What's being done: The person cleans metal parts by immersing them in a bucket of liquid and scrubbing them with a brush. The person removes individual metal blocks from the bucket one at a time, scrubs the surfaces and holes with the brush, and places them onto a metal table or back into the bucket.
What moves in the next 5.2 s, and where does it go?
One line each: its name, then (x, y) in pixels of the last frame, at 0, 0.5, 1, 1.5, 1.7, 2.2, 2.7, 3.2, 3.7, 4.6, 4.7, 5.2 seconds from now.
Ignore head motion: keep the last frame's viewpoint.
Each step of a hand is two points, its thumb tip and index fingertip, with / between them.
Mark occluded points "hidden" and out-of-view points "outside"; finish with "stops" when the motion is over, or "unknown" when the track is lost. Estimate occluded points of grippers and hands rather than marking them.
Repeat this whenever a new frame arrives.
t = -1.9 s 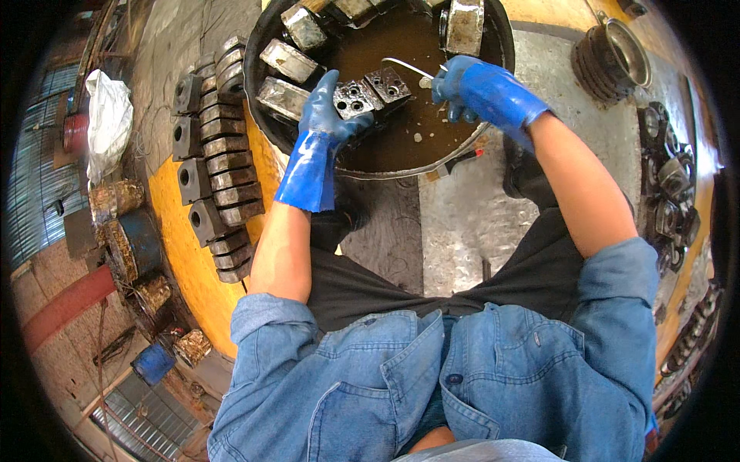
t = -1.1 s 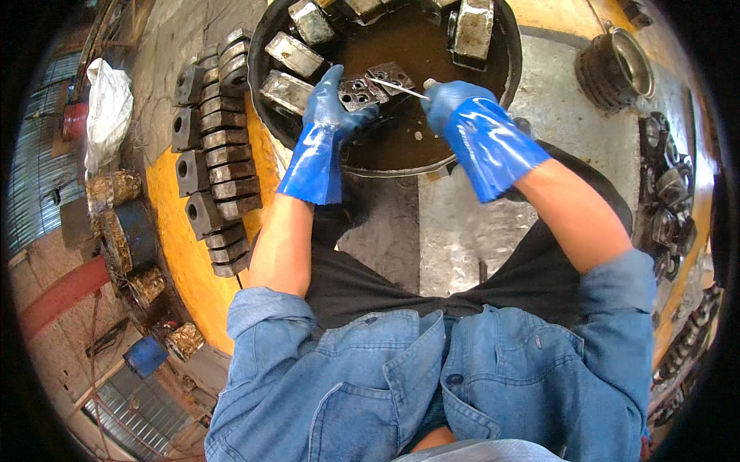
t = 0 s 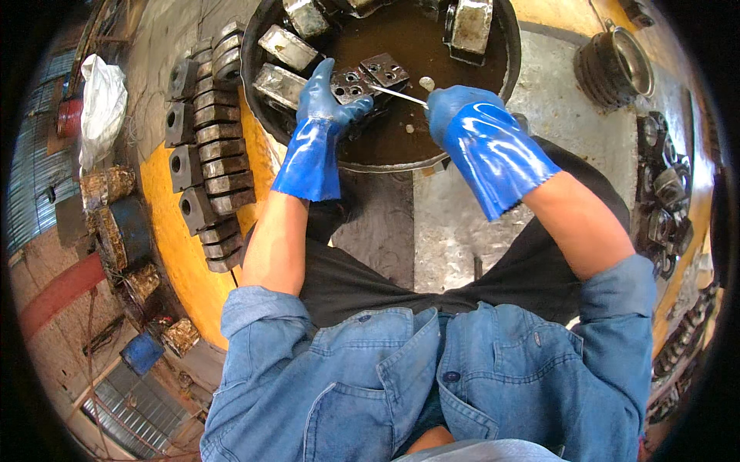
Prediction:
metal block with drilled holes: (368, 81) (362, 76) (364, 77) (395, 70) (420, 62) (406, 68) (391, 76) (375, 85) (375, 86) (371, 95) stops
thin bent metal rod: (399, 95) (403, 88) (409, 87) (439, 48) (459, 32) (465, 12) (449, 19) (422, 67) (404, 75) (403, 86) (403, 84) (405, 91)
left hand: (364, 101)/(327, 63) (364, 96)/(324, 62) (365, 97)/(326, 65) (397, 87)/(361, 41) (425, 83)/(396, 40) (436, 73)/(410, 38) (405, 85)/(361, 45) (379, 108)/(343, 68) (374, 110)/(338, 72) (370, 122)/(342, 75) stops
right hand: (439, 119)/(442, 118) (436, 112)/(441, 110) (435, 106)/(445, 105) (471, 79)/(469, 70) (482, 66)/(481, 57) (493, 54)/(490, 46) (483, 61)/(483, 56) (456, 96)/(457, 95) (429, 106)/(429, 114) (430, 115)/(435, 128) (428, 112)/(433, 126) (428, 118)/(428, 131)

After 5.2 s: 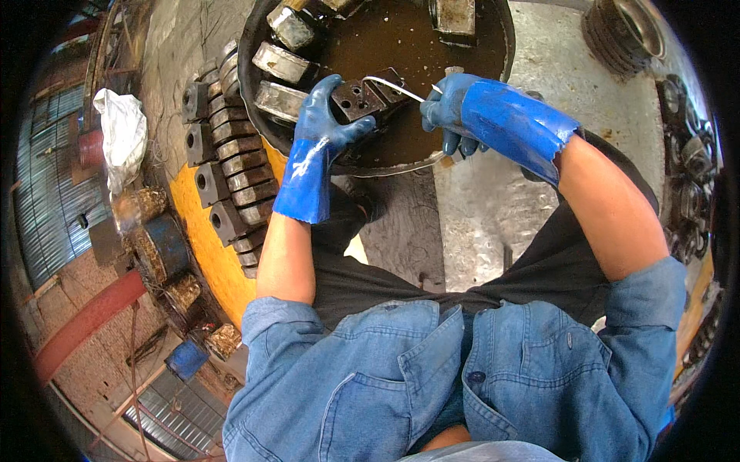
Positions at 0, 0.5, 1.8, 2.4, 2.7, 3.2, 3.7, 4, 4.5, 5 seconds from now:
metal block with drilled holes: (369, 96) (366, 95) hidden hidden hidden (403, 67) (382, 85) stops
thin bent metal rod: (397, 88) (397, 89) outside outside outside outside (413, 58) (416, 61) (418, 57) (425, 54)
left hand: (367, 123)/(335, 79) (367, 121)/(334, 78) (429, 80)/(399, 50) (420, 77)/(406, 46) (417, 80)/(402, 47) (396, 96)/(369, 47) (385, 117)/(336, 74) (387, 117)/(334, 78) (390, 114)/(344, 73) (384, 114)/(341, 72)
right hand: (424, 113)/(428, 126) (421, 119)/(422, 137) (450, 12)/(464, 27) outside outside (482, 6)/(473, 14) (439, 80)/(453, 95) (441, 89)/(450, 101) (442, 84)/(447, 98) (449, 77)/(464, 95)

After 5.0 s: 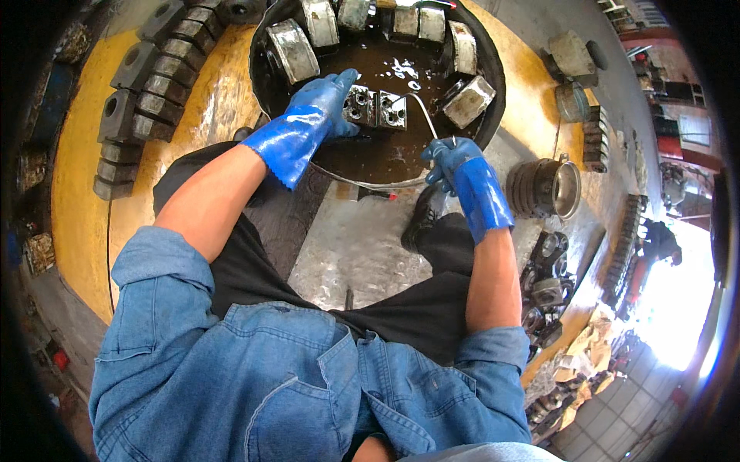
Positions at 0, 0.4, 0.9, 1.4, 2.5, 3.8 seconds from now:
metal block with drilled holes: (375, 109) (374, 109) (374, 103) (369, 101) (378, 89) (372, 91)
thin bent metal rod: (425, 114) (427, 114) (417, 116) (392, 117) (395, 95) (395, 95)
left hand: (351, 126)/(353, 71) (350, 125)/(353, 71) (350, 121)/(348, 68) (348, 118)/(347, 64) (357, 108)/(344, 60) (353, 109)/(344, 58)
right hand: (429, 141)/(424, 158) (430, 145)/(424, 157) (413, 140)/(406, 156) (393, 141)/(394, 156) (397, 124)/(394, 137) (397, 124)/(396, 138)

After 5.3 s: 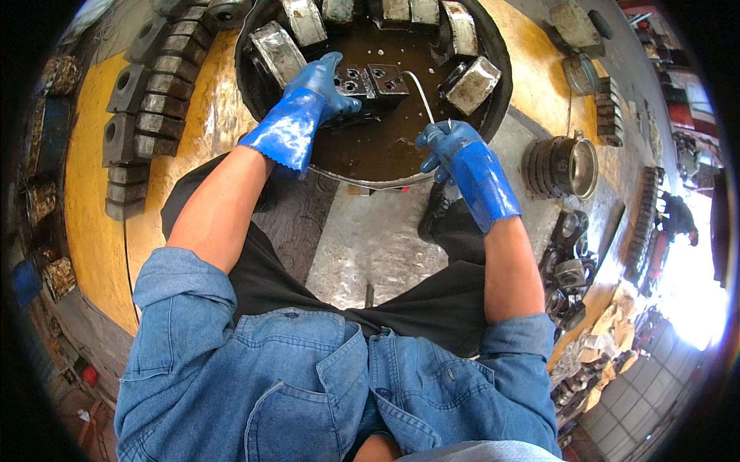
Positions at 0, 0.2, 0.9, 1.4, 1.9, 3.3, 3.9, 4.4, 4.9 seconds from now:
thin bent metal rod: (422, 96) (422, 98) (404, 95) (392, 102) (393, 103) (382, 106) (377, 108) (419, 109) (502, 65)
left hand: (353, 105)/(335, 55) (350, 106)/(333, 56) (349, 107)/(337, 54) (349, 112)/(341, 57) (348, 111)/(339, 56) (345, 114)/(333, 57) (340, 116)/(331, 59) (342, 116)/(332, 59) (351, 118)/(338, 64)
right hand: (424, 130)/(419, 144) (427, 134)/(422, 147) (413, 127)/(413, 141) (404, 131)/(406, 144) (400, 131)/(403, 145) (394, 129)/(398, 142) (394, 139)/(395, 145) (436, 132)/(435, 130) (505, 97)/(511, 95)

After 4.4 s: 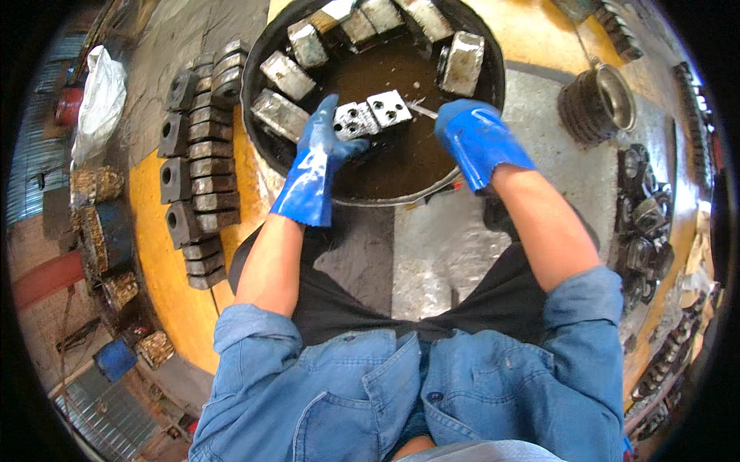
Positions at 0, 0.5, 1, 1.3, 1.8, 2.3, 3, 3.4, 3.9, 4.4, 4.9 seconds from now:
metal block with drilled holes: (371, 114) (371, 115) (373, 116) (376, 121) (385, 127) (388, 116) (385, 121) (397, 131) (359, 127) stops
thin bent metal rod: (423, 111) (476, 31) hidden hidden hidden hidden hidden hidden hidden hidden hidden
brush with red-tipped black handle: (340, 8) (340, 8) (340, 8) (340, 8) (343, 10) (404, 47) (393, 135) (401, 151) (423, 109) (373, 99) (375, 119)
left hand: (362, 145)/(331, 99) (371, 143)/(339, 101) (371, 145)/(336, 104) (370, 150)/(337, 108) (377, 153)/(349, 107) (377, 147)/(343, 102) (366, 129)/(357, 103) (391, 134)/(386, 108) (342, 164)/(319, 131) (352, 161)/(329, 130) (360, 158)/(330, 118)
right hand: (447, 126)/(448, 124) (494, 61)/(502, 56) (501, 44)/(505, 42) outside outside (437, 63)/(430, 49) (387, 115)/(383, 102) (388, 144)/(370, 120) (408, 115)/(411, 115) (365, 111)/(360, 99) (372, 116)/(364, 108)

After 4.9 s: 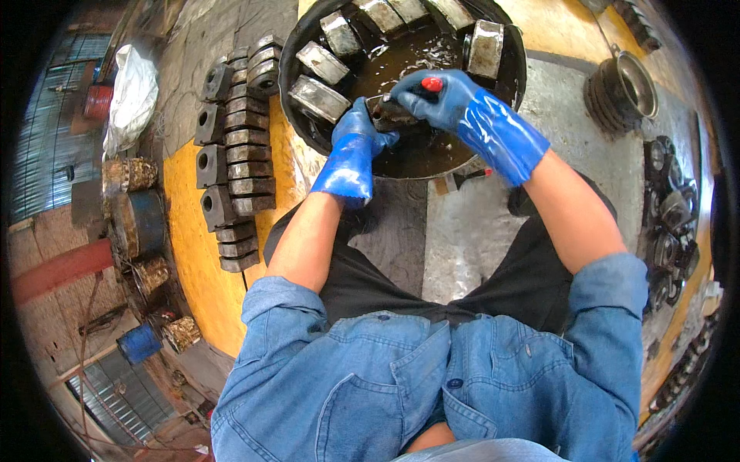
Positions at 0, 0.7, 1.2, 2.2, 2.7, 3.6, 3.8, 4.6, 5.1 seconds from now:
brush with red-tipped black handle: (407, 97) (426, 84) (467, 83) (438, 77) (409, 97) (390, 100) (413, 73) (441, 62) (423, 69)
right hand: (404, 95)/(396, 88) (417, 72)/(428, 81) (442, 87)/(451, 92) (429, 67)/(434, 65) (405, 78)/(421, 89) (387, 87)/(397, 95) (409, 59)/(416, 69) (439, 47)/(450, 59) (417, 59)/(421, 60)

